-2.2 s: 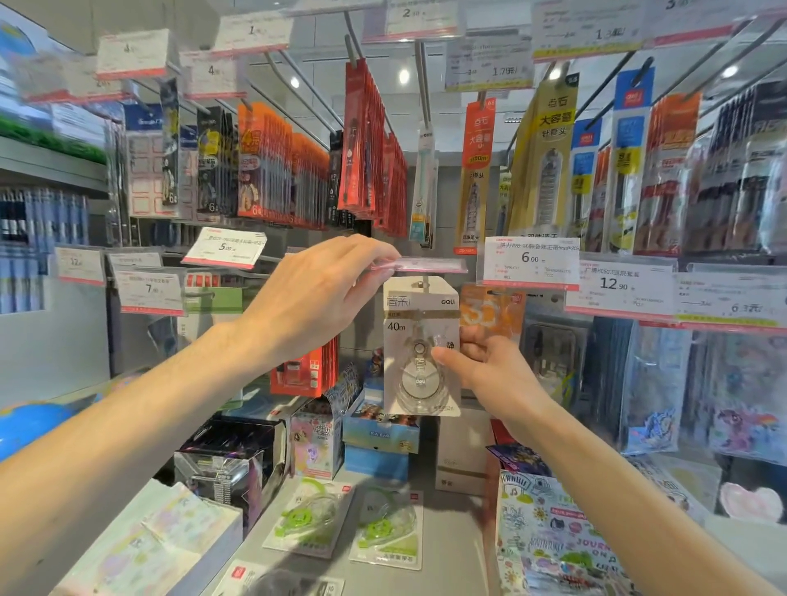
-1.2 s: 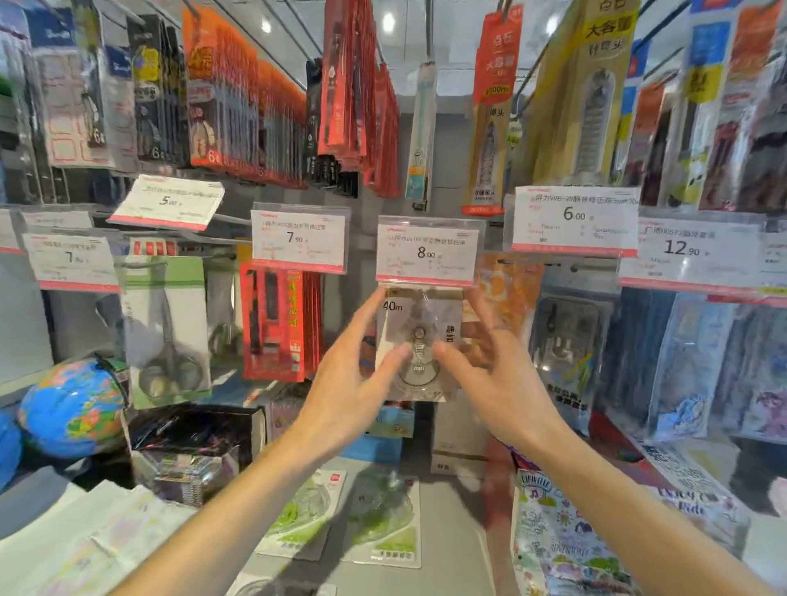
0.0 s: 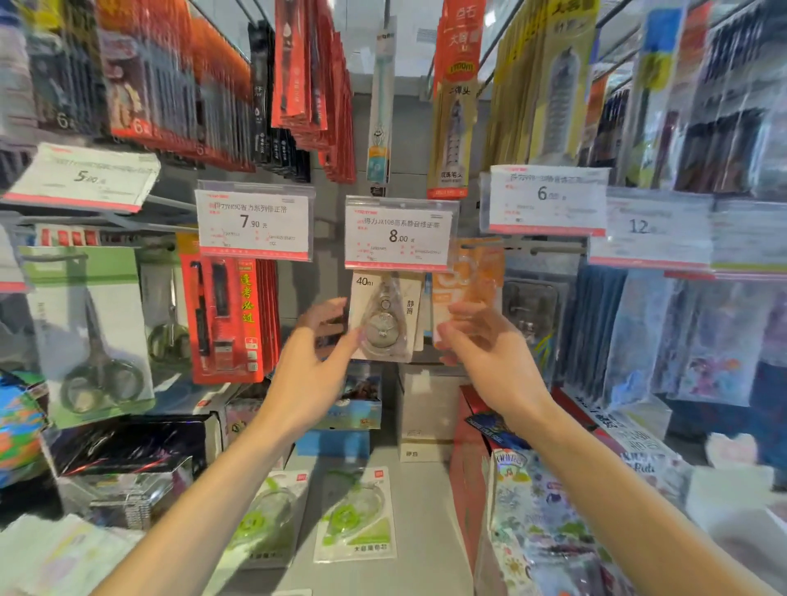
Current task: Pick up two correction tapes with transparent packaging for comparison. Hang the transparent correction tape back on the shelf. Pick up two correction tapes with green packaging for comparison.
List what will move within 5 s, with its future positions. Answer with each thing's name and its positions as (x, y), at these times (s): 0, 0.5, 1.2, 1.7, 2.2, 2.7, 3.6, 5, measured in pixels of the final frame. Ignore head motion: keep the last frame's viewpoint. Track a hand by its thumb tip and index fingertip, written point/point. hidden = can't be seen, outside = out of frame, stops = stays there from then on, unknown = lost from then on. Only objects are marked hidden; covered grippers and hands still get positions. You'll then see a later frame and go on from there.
green correction tape pack: (263, 519) (263, 519) (263, 519) (263, 519) (250, 525) (248, 491) (231, 479) (224, 474)
green correction tape pack: (355, 514) (355, 514) (355, 514) (355, 514) (355, 514) (352, 513) (346, 511) (340, 487)
left hand: (361, 327)/(350, 298) (275, 428)/(268, 405) (118, 528)/(127, 497) (130, 531)/(138, 505) (144, 526)/(152, 501) (192, 503)/(208, 485) (208, 492)/(205, 455) (202, 500)/(199, 454)
right hand: (444, 330)/(448, 310) (464, 403)/(456, 397) (318, 543)/(316, 531) (224, 578)/(255, 551) (216, 557)/(263, 489) (215, 536)/(258, 456) (331, 492)/(380, 506) (334, 490)/(365, 460)

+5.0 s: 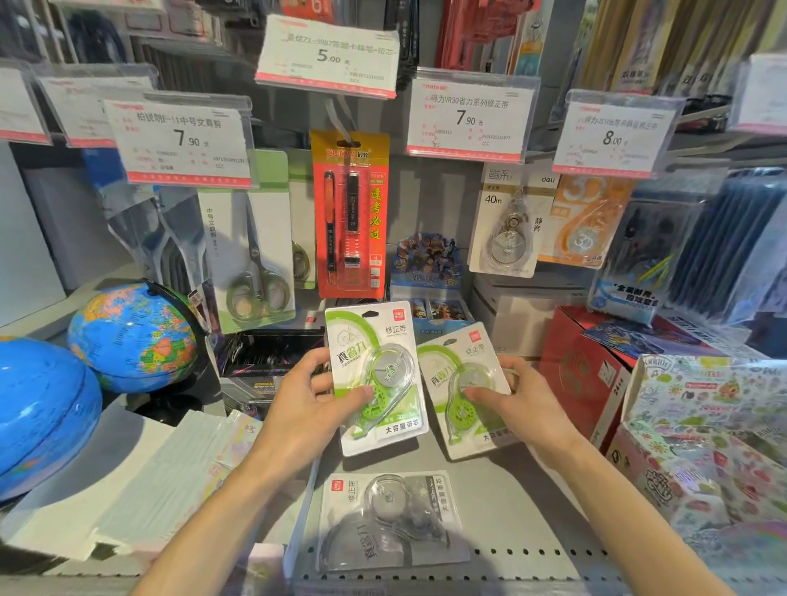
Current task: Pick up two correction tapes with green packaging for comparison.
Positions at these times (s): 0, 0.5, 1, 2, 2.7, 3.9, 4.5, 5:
green correction tape pack: (375, 376) (403, 313) (450, 257) (410, 257) (396, 205) (401, 207) (411, 243) (456, 260)
green correction tape pack: (469, 390) (530, 342) (599, 272) (590, 213) (530, 281) (461, 207) (471, 215) (471, 215)
7.90 price tag: (470, 117) (470, 117) (470, 117) (470, 117) (473, 92) (472, 97) (475, 116) (475, 116)
left hand: (369, 395)/(356, 357) (393, 329)/(377, 289) (435, 274)/(415, 228) (387, 282)/(374, 226) (374, 238)/(354, 166) (389, 234)/(359, 169) (388, 267)/(369, 216) (437, 281)/(416, 224)
right hand: (465, 392)/(484, 368) (529, 350)/(551, 315) (600, 283)/(615, 243) (577, 219)/(608, 172) (534, 291)/(547, 247) (468, 191)/(486, 173) (489, 259)/(480, 251) (475, 286)/(472, 258)

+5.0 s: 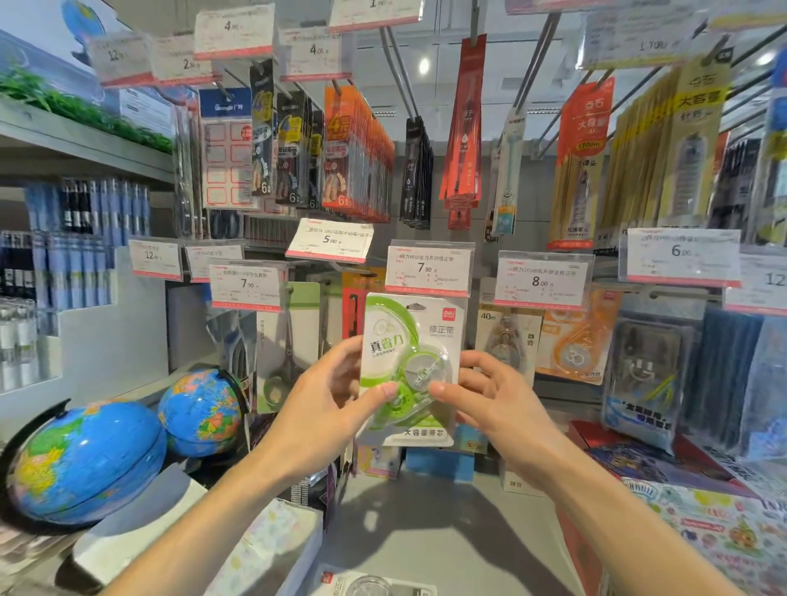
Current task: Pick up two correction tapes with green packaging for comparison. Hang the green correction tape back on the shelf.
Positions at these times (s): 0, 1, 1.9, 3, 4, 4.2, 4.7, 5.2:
green correction tape pack: (411, 369) (446, 372) (436, 332) (431, 334) (438, 328) (436, 322) stops
gray transparent correction tape pack: (373, 585) (373, 585) (373, 585) (373, 585) (373, 585) (373, 585) (373, 585) outside
left hand: (395, 384)/(386, 340) (393, 270)/(407, 241) (392, 270)/(403, 247) (414, 338)/(394, 289) (425, 327)/(408, 293) (407, 340)/(398, 317) (324, 478)/(325, 461) (281, 520)/(286, 497)
right hand: (435, 391)/(439, 368) (464, 383)/(473, 355) (452, 339)/(466, 319) (446, 339)/(477, 299) (453, 332)/(473, 310) (475, 349)/(480, 336) (499, 502)/(492, 497) outside/(386, 568)

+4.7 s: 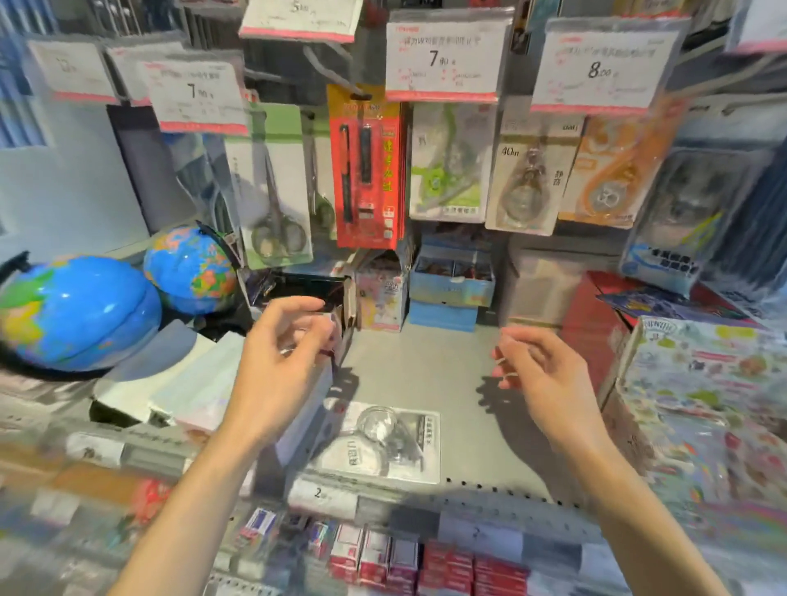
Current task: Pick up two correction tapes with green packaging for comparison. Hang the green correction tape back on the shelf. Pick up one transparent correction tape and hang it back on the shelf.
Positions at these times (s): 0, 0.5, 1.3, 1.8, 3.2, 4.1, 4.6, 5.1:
gray transparent correction tape pack: (375, 442) (339, 433) (310, 355) (358, 260) (482, 146) (452, 132) (447, 138) (438, 138)
7.90 price tag: (446, 57) (446, 57) (446, 57) (446, 57) (442, 14) (443, 42) (444, 67) (444, 67)
left hand: (325, 326)/(325, 309) (288, 364)/(290, 345) (302, 342)/(314, 331) (361, 244)/(371, 229) (404, 92)/(397, 34) (396, 115)/(395, 70) (419, 167)/(393, 113) (424, 165)/(395, 111)
right hand: (505, 344)/(499, 340) (369, 429)/(392, 402) (357, 375)/(400, 340) (431, 276)/(462, 244) (483, 168)/(497, 161) (455, 142)/(475, 134) (457, 150)/(472, 142) (459, 169)/(501, 118)

